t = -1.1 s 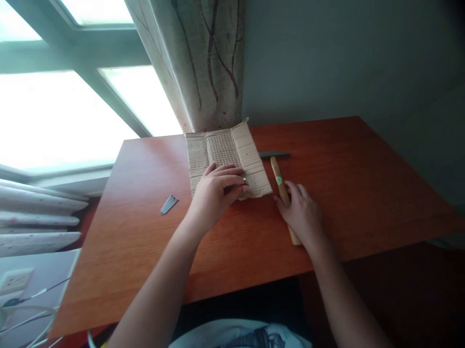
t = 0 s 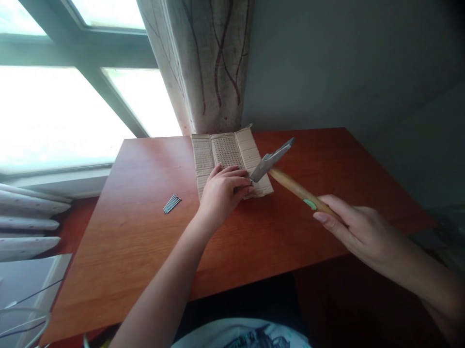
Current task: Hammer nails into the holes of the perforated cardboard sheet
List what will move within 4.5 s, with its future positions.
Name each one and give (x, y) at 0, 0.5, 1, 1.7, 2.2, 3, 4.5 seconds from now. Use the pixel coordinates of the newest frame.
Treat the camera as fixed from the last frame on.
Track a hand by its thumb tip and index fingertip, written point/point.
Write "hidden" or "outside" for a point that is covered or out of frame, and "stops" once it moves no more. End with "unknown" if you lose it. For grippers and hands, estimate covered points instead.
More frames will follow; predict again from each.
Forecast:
wooden-handled hammer: (299, 192) (300, 189) (295, 198) (291, 200) (291, 199) (291, 197) (332, 145)
left hand: (252, 187)/(252, 190) (252, 187)/(251, 191) (251, 189)/(250, 193) (249, 195)/(250, 186) (250, 196)/(249, 186) (241, 193)/(251, 179) (183, 175)/(183, 166)
right hand: (316, 214)/(316, 219) (315, 217)/(313, 217) (312, 221)/(313, 224) (306, 223)/(305, 223) (307, 222)/(306, 223) (303, 219)/(299, 218) (292, 155)/(292, 174)

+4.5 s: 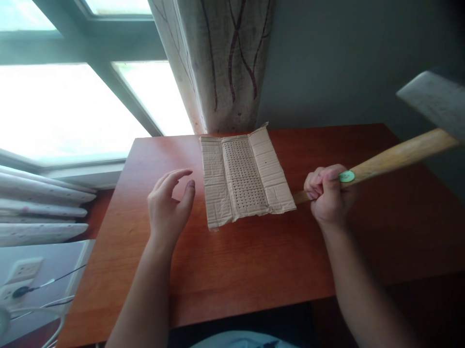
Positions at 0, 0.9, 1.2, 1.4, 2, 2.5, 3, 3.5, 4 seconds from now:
wooden-handled hammer: (392, 159) (376, 158) stops
small steel nail: hidden hidden hidden (185, 211) (194, 222) (262, 201) (263, 199) stops
left hand: (192, 183)/(192, 173) (183, 212)/(180, 213) (185, 214)/(183, 216) (186, 213)/(184, 218) (198, 226)/(191, 222) (259, 202)/(261, 203) (261, 200)/(261, 198) (261, 198)/(265, 199) (261, 199)/(267, 201)
right hand: (328, 169)/(323, 190) (323, 168)/(319, 192) (320, 170)/(318, 193) stops

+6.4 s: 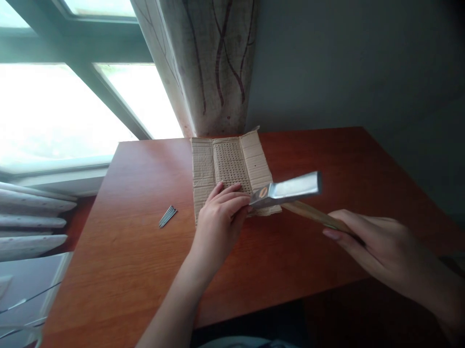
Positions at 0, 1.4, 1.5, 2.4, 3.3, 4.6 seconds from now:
left hand: (247, 205)/(255, 209) (239, 213)/(253, 202) (241, 212)/(253, 201) (241, 209)/(248, 197) (242, 210)/(249, 196) (244, 216)/(251, 204)
right hand: (329, 235)/(332, 238) (325, 232)/(327, 235) (325, 233)/(327, 235) (329, 235)/(327, 233) (319, 236)/(322, 240) (320, 239)/(319, 240)

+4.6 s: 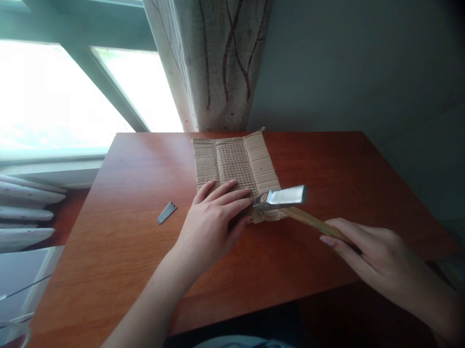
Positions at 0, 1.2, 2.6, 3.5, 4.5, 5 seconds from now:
wooden-handled hammer: (310, 220) (318, 217) (367, 165) (370, 168) (377, 169) (374, 171)
small steel nail: hidden hidden hidden hidden (174, 208) (253, 209)
left hand: (248, 215)/(255, 203) (247, 215)/(254, 203) (165, 179)/(165, 174) (171, 215)/(167, 218) (172, 215)/(169, 213) (251, 213)/(255, 213)
right hand: (324, 240)/(322, 241) (329, 238)/(327, 238) (316, 173)/(314, 198) (314, 176)/(316, 199) (319, 176)/(319, 199) (318, 175)/(318, 199)

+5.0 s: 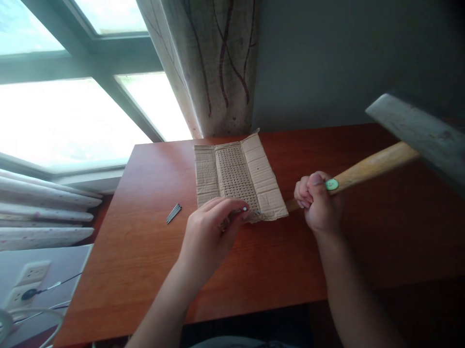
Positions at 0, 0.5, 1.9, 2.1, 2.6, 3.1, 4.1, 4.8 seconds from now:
wooden-handled hammer: (371, 167) (370, 166) (373, 165) (373, 165) (373, 164) (374, 165) (322, 219) (320, 228)
right hand: (311, 174)/(315, 198) (311, 174)/(314, 197) (310, 174)/(315, 197) (311, 173)/(315, 197) (311, 174)/(315, 197) (311, 174)/(315, 198) (337, 247)/(347, 259) (333, 253)/(344, 267)

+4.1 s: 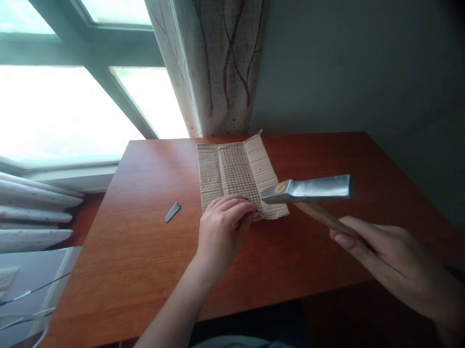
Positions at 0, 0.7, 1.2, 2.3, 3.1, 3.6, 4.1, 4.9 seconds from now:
wooden-handled hammer: (322, 217) (320, 225) (309, 229) (304, 226) stops
left hand: (254, 211)/(257, 214) (253, 211)/(257, 213) (251, 212)/(256, 214) (238, 210)/(242, 208) stops
right hand: (336, 242)/(344, 252) (332, 247)/(342, 260) (323, 249)/(329, 261) (317, 244)/(324, 259) (312, 243)/(324, 262) stops

